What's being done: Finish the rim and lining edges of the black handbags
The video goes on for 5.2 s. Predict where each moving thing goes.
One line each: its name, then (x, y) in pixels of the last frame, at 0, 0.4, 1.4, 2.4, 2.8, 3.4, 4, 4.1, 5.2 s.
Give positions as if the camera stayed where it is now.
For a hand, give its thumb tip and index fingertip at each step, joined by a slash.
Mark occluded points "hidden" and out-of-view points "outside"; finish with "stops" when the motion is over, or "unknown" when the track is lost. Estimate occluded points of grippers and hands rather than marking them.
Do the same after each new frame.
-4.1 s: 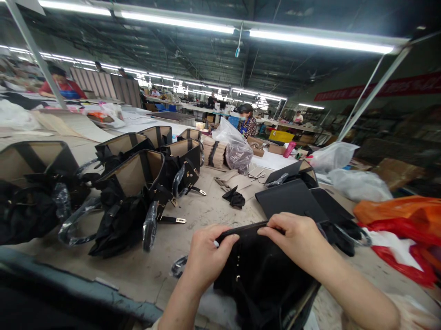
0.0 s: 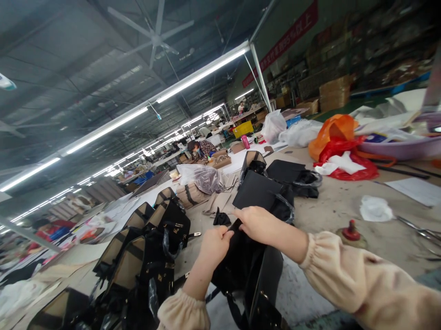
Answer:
black handbag: (248, 273) (249, 273) (251, 264) (243, 294) (241, 296) (241, 291) (241, 289) (239, 284) (248, 262)
left hand: (231, 232)/(228, 243) (232, 234)/(229, 244) (234, 227)/(231, 232) (226, 239)/(223, 244) (222, 241)/(223, 245) (226, 238)/(224, 247) (226, 238)/(226, 246) (226, 237)/(226, 245) (204, 253)/(207, 262)
right hand: (241, 226)/(235, 216) (242, 221)/(242, 222) (255, 329)/(244, 296) (233, 240)/(229, 236) (228, 240)/(232, 241) (229, 230)/(234, 230) stops

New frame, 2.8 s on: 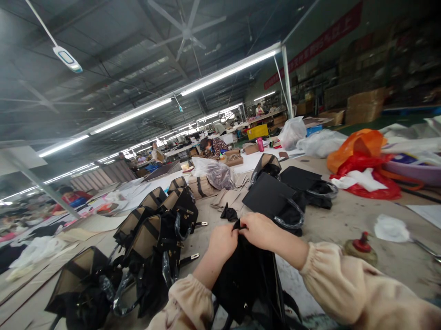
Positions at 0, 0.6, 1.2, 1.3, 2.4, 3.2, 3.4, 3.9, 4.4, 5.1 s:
black handbag: (248, 279) (248, 275) (248, 274) (247, 269) (257, 252) (256, 256) (254, 256) (252, 257) stops
left hand: (235, 230)/(233, 234) (238, 228)/(235, 236) (239, 228)/(236, 235) (239, 227)/(237, 234) (218, 237)/(220, 245) (255, 241)/(248, 234) (248, 231)/(246, 235) (246, 228)/(244, 232) stops
right hand: (241, 230)/(244, 231) (243, 221)/(247, 223) stops

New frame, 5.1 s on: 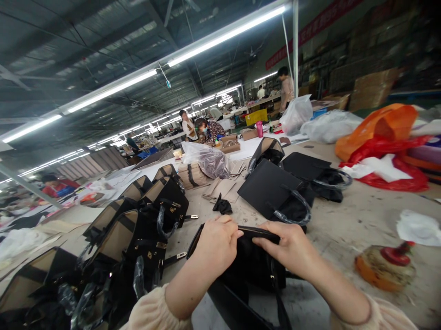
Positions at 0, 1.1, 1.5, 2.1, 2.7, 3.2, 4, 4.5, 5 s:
black handbag: (245, 277) (245, 275) (247, 276) (243, 275) (242, 275) (240, 275) (237, 276) (235, 280) (235, 279)
left hand: (239, 231)/(236, 237) (241, 229)/(237, 236) (240, 228)/(236, 235) (240, 229)/(236, 233) (239, 230)/(236, 236) (232, 231)/(228, 232) (229, 224)/(224, 227) (226, 230)/(221, 229) (218, 235)/(215, 233)
right hand: (258, 239)/(256, 239) (261, 233)/(261, 243) (262, 233)/(260, 242) (259, 236)/(257, 243) (256, 236)/(255, 240) (247, 227)/(247, 230) (247, 231)/(250, 234) (233, 227)/(242, 235) (233, 228)/(245, 234)

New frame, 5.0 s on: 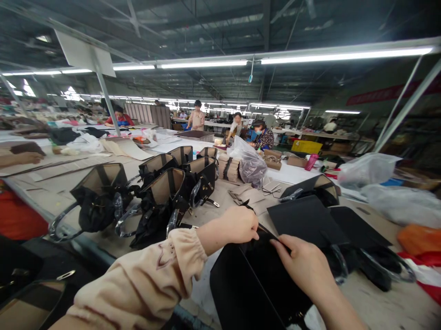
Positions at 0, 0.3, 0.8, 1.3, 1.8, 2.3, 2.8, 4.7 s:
black handbag: (258, 282) (258, 281) (259, 280) (257, 281) (260, 289) (295, 325) (299, 323) (276, 284)
left hand: (259, 237)/(253, 233) (258, 229)/(251, 228) (258, 227)/(251, 225) (256, 226)/(250, 226) (255, 248)/(247, 233) (272, 258)/(280, 249) (278, 251)/(269, 249) (278, 257)/(274, 246)
right hand: (274, 240)/(281, 253) (274, 241)/(282, 254) (274, 241)/(281, 254) (263, 230)/(268, 241) (267, 234)/(273, 246) (296, 260)/(304, 278) (300, 259)/(310, 279) (286, 246)/(289, 257)

